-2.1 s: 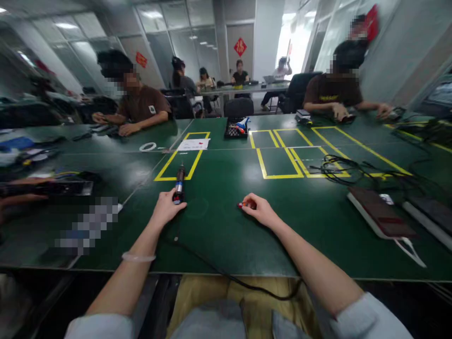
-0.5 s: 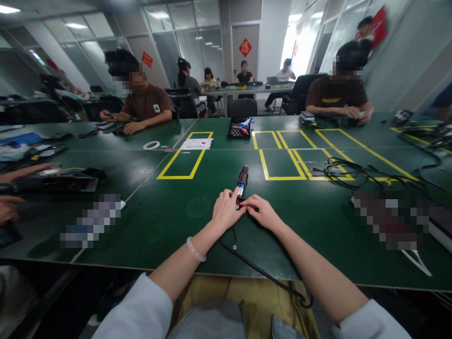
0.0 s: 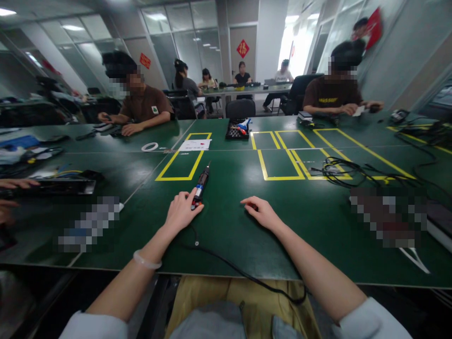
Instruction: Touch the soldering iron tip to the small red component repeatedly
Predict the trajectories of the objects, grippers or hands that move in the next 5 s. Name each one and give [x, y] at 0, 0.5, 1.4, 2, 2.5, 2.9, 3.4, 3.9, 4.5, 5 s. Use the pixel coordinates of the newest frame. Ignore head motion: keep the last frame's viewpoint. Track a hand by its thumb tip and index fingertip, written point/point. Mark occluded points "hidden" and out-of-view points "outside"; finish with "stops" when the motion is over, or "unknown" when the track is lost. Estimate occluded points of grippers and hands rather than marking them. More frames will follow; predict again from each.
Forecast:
black and blue corded soldering iron: [201, 186] [154, 187] [147, 192] [147, 192] [147, 192] [147, 192] [147, 192] [148, 188] [151, 191] [207, 187]
left hand: [201, 204]/[196, 189] [154, 204]/[147, 194] [243, 204]/[246, 195] [239, 204]/[240, 207] [240, 209]/[239, 205] [240, 211]/[239, 206] [235, 203]/[237, 199] [158, 202]/[147, 194] [160, 207]/[152, 201] [212, 207]/[207, 195]
right hand: [247, 207]/[241, 204] [248, 208]/[242, 205] [241, 210]/[239, 204] stops

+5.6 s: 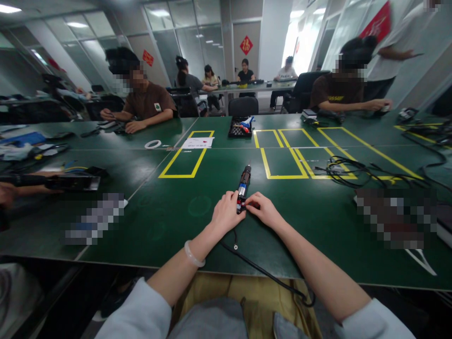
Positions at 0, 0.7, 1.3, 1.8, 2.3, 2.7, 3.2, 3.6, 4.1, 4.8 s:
black and blue corded soldering iron: [243, 187] [235, 186] [170, 185] [164, 186] stops
left hand: [244, 212]/[241, 194] [235, 207]/[230, 189] [171, 201]/[163, 191] [167, 203]/[159, 198] [220, 195]/[223, 194] [245, 202]/[246, 197] [246, 207]/[244, 203] [244, 210]/[242, 204] [211, 201]/[210, 187] [169, 206]/[161, 196]

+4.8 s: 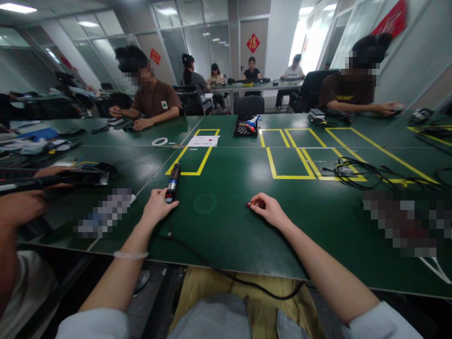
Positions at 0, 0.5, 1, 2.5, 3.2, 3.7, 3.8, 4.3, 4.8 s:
black and blue corded soldering iron: [172, 184] [211, 182] [249, 184] [238, 185] [175, 180] stops
small red component: [249, 204] [249, 204] [252, 202] hidden hidden hidden [173, 187] [209, 194] [251, 203]
left hand: [177, 201]/[169, 191] [216, 203]/[209, 192] [250, 209]/[246, 191] [237, 208]/[231, 190] [177, 193]/[168, 184] [172, 189]/[165, 189] [177, 187]/[172, 187] [254, 205]/[256, 196] [251, 205]/[254, 197]

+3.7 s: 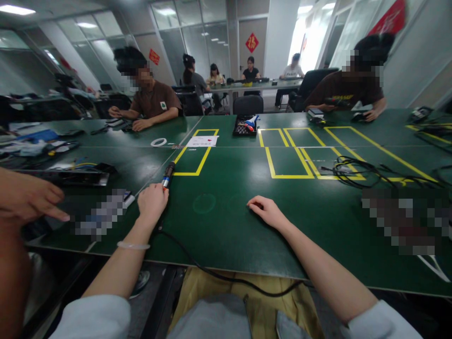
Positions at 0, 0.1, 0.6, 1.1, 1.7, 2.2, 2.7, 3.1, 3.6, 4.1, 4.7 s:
black and blue corded soldering iron: [166, 180] [169, 181] [169, 181] [169, 181] [169, 181] [169, 181] [166, 181] [171, 182] [213, 182] [249, 186] [253, 184]
small red component: hidden [170, 187] [206, 195] [248, 203] [249, 202] [250, 202] [248, 204] [247, 205] [249, 202] stops
left hand: [169, 190]/[163, 190] [175, 187]/[169, 187] [251, 205]/[253, 196] [248, 205]/[252, 197] [250, 206]/[249, 203] [228, 191]/[228, 182] [172, 196]/[163, 188] [178, 198]/[169, 192] [217, 201]/[211, 191] [250, 209]/[247, 190] [255, 204]/[249, 186]

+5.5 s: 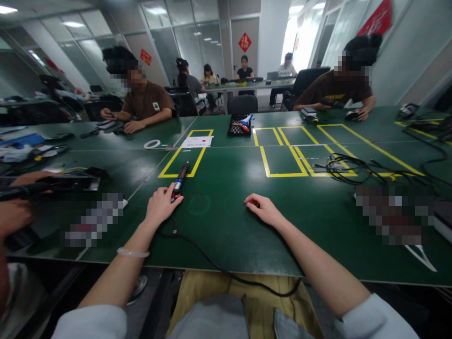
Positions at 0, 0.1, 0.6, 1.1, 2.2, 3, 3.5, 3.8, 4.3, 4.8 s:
black and blue corded soldering iron: [179, 181] [171, 182] [164, 181] [162, 184] [162, 184] [162, 184] [162, 184] [164, 183] [185, 182] [234, 187]
left hand: [181, 196]/[174, 185] [173, 196]/[165, 185] [167, 191]/[162, 191] [243, 201]/[245, 194] [244, 205]/[241, 200] [243, 205]/[242, 200] [198, 196]/[196, 185] [167, 201]/[160, 188] [192, 201]/[184, 189] [238, 209]/[233, 192]

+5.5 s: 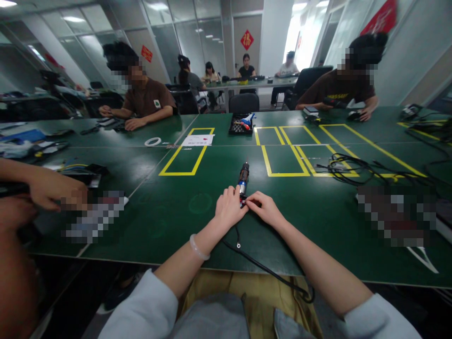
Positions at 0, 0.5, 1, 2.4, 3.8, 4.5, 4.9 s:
black and blue corded soldering iron: [243, 184] [228, 183] [183, 179] [170, 180] [170, 180] [169, 178] [175, 179]
left hand: [247, 204]/[242, 189] [231, 202]/[225, 185] [185, 194]/[177, 183] [244, 204]/[247, 194] [242, 207]/[241, 201] [174, 194]/[165, 187] [183, 197]/[174, 188]

